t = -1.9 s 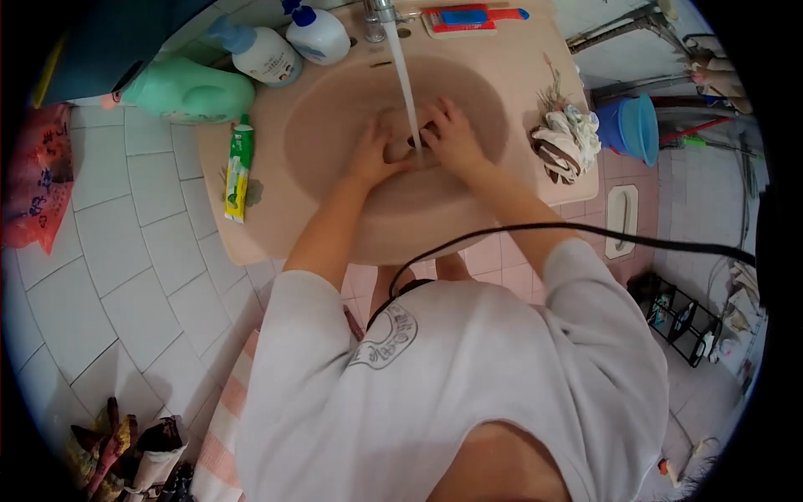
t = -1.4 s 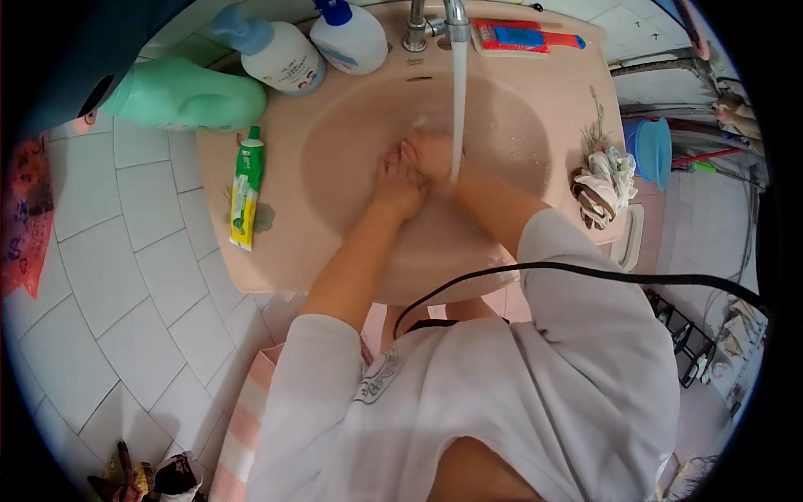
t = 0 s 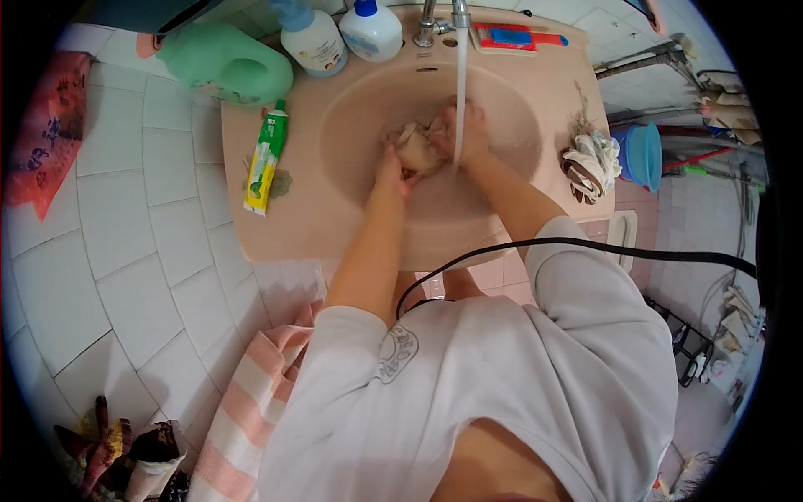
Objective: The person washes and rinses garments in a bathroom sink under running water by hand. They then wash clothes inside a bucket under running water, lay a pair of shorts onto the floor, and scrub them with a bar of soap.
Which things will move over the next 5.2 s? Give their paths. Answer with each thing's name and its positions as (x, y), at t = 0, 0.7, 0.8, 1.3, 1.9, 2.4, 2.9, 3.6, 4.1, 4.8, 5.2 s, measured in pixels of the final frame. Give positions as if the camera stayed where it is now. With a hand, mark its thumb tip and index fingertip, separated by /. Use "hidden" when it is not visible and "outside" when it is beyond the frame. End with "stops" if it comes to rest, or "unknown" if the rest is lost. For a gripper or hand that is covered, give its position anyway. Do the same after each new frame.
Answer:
beige garment: (419, 149) (393, 168) (397, 167) (423, 149) (426, 160) (456, 170) (421, 182) (363, 185) stops
left hand: (388, 139)/(404, 143) (380, 138)/(413, 133) (383, 141)/(413, 137) (403, 140)/(413, 140) (416, 137)/(432, 144) (452, 141)/(451, 142) (410, 150)/(399, 158) (390, 197)/(370, 189) stops
right hand: (439, 129)/(444, 111) (403, 193)/(412, 190) (394, 197)/(402, 195) (430, 144)/(434, 135) (437, 162)/(439, 141) (466, 139)/(453, 141) (440, 153)/(435, 156) (431, 155)/(425, 151) (453, 57)/(450, 65) (451, 28)/(444, 29) (446, 128)/(443, 124)

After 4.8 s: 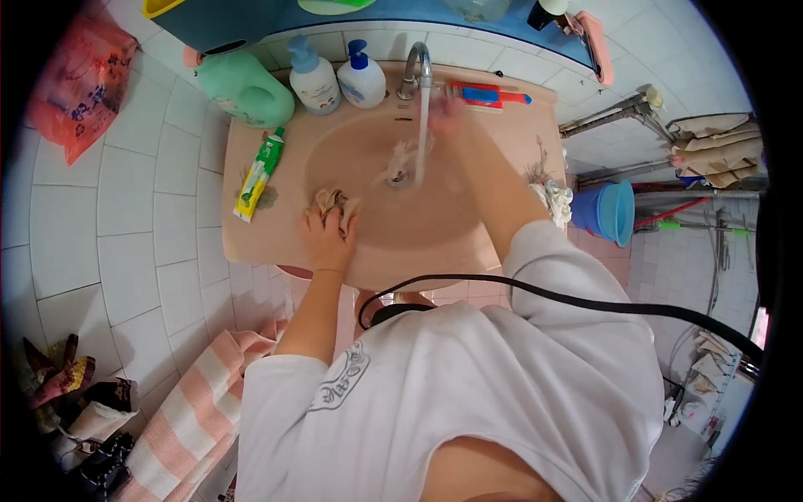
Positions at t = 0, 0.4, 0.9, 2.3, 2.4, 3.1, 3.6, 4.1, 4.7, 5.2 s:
beige garment: (333, 205) (334, 204) (332, 205) (333, 203) (333, 204) (390, 189) (404, 199) (399, 194) (405, 194) (413, 192)
left hand: (353, 218)/(338, 209) (354, 218)/(337, 208) (352, 217)/(335, 206) (352, 217)/(336, 205) (353, 218)/(337, 207) (376, 167)/(381, 169) (368, 163)/(362, 174) (401, 192)/(404, 203) (393, 196)/(393, 185) (378, 173)/(361, 175)
right hand: (429, 85)/(423, 85) (413, 171)/(410, 167) (431, 80)/(422, 85) (424, 79)/(426, 63) (429, 80)/(429, 68) (406, 181)/(401, 182) (427, 198)/(439, 189) (422, 189)/(420, 198) (437, 175)/(440, 166) (421, 167)/(421, 159)

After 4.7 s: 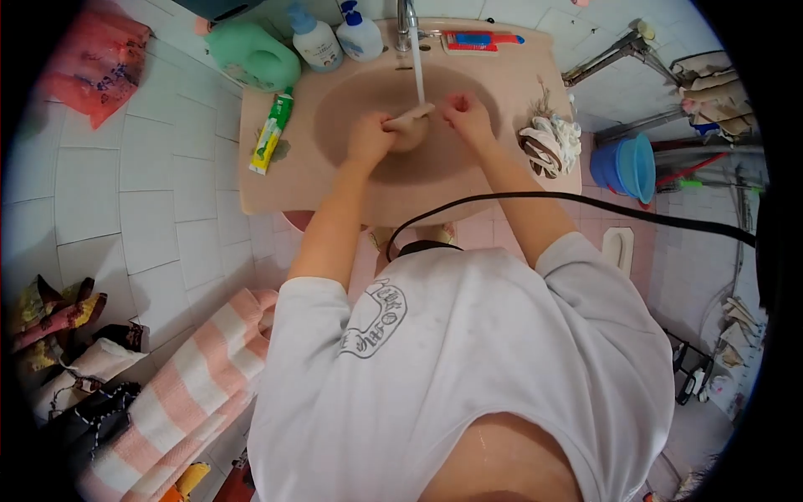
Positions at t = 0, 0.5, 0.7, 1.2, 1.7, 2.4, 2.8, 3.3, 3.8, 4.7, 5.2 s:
beige garment: (408, 128) (417, 128) (416, 131) (415, 130) (418, 134) (414, 132) (410, 138) (404, 131) (409, 128) (399, 141) (406, 152)
left hand: (396, 129)/(396, 121) (382, 114)/(368, 121) (398, 123)/(422, 140) (415, 117)/(428, 114) (401, 120)/(421, 116) (414, 122)/(426, 122) (393, 120)/(411, 116) (401, 121)/(421, 122) (415, 159)/(402, 122) (382, 117)/(412, 123) (398, 129)/(411, 128)
right hand: (436, 107)/(439, 100) (420, 102)/(422, 98) (417, 111)/(424, 94) (417, 117)/(430, 121) (421, 117)/(425, 119) (408, 126)/(418, 123) (419, 125)/(433, 128) (391, 153)/(398, 142) (410, 140)/(410, 117) (400, 140)/(401, 126) (408, 127)/(413, 129)

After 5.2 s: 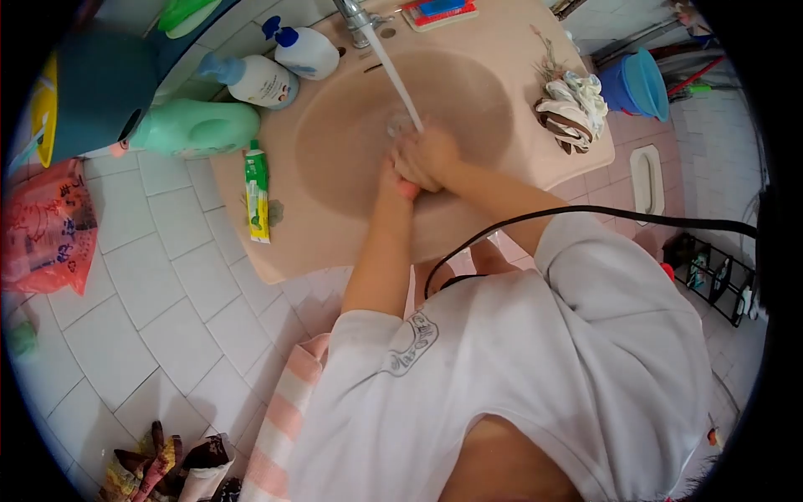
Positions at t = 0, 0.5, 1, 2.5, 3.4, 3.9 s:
beige garment: (412, 164) (400, 139) (399, 138) (410, 152) (389, 136) (404, 153)
left hand: (393, 140)/(407, 132) (388, 151)/(363, 135) (398, 143)/(386, 118) (391, 98)/(371, 87) (411, 157)/(388, 117) (375, 141)/(394, 158)
right hand: (404, 137)/(410, 134) (410, 131)/(401, 113) (408, 123)/(397, 100) (403, 163)/(376, 91) (414, 144)/(403, 118) (426, 155)/(431, 137)

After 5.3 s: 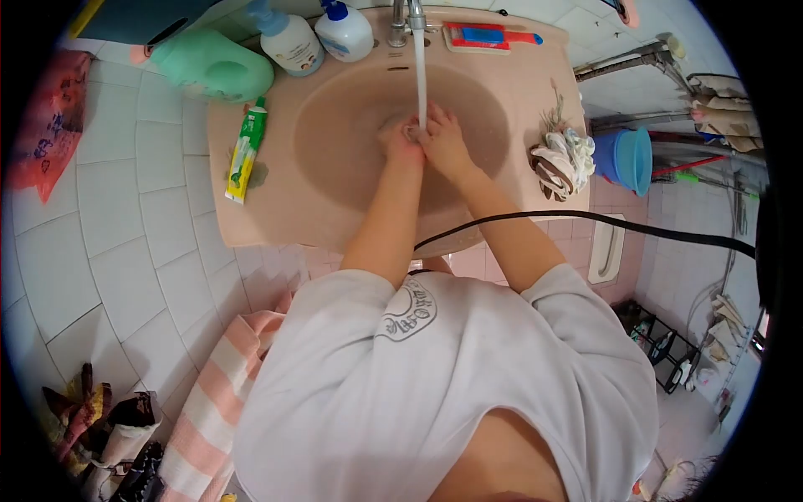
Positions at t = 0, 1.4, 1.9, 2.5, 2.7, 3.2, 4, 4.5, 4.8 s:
beige garment: (406, 133) (399, 133) (400, 137) (393, 153) (389, 139) (397, 144) (375, 149) (402, 177) (395, 159)
left hand: (403, 114)/(415, 111) (395, 113)/(403, 108) (400, 119)/(419, 115) (389, 133)/(395, 136) (387, 132)/(400, 130) (427, 160)/(427, 165) (352, 145)/(400, 137) (407, 191)/(432, 190) (427, 175)/(424, 178)
right hand: (421, 130)/(420, 121) (416, 127)/(421, 124) (419, 129)/(421, 126) outside/(404, 8) (414, 55)/(403, 67) (369, 115)/(367, 106) (430, 91)/(389, 105) (354, 120)/(368, 122) (363, 141)/(366, 136)

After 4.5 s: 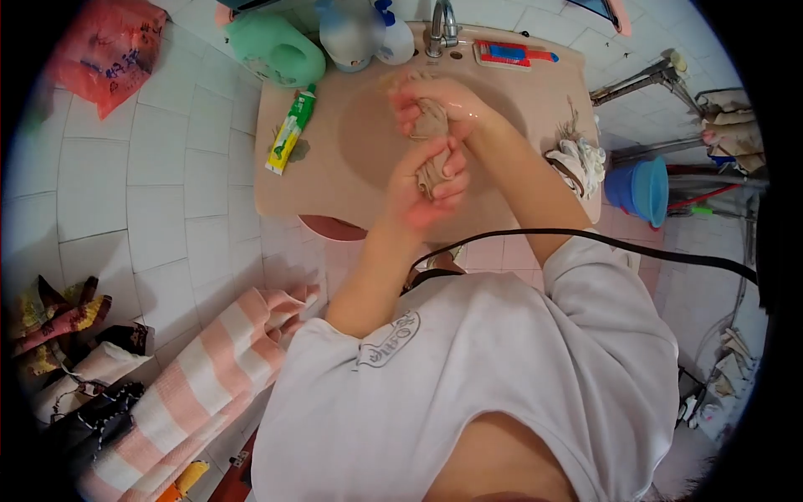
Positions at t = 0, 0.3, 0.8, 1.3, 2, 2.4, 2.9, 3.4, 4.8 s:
beige garment: (430, 138) (427, 139) (423, 138) (439, 140) (424, 149) (473, 108) (569, 145) stops
left hand: (434, 142)/(454, 146) (451, 155)/(448, 159) (450, 157)/(440, 151) (458, 156)/(496, 162) (464, 166)/(458, 167) (506, 169)/(492, 134) (528, 158)/(525, 151) unknown
right hand: (398, 86)/(408, 90) (399, 120)/(402, 118) (404, 117)/(416, 107) (445, 107)/(438, 99) (420, 133)/(421, 104) (491, 166)/(492, 129) (580, 177)/(588, 163) (601, 158)/(625, 169) unknown

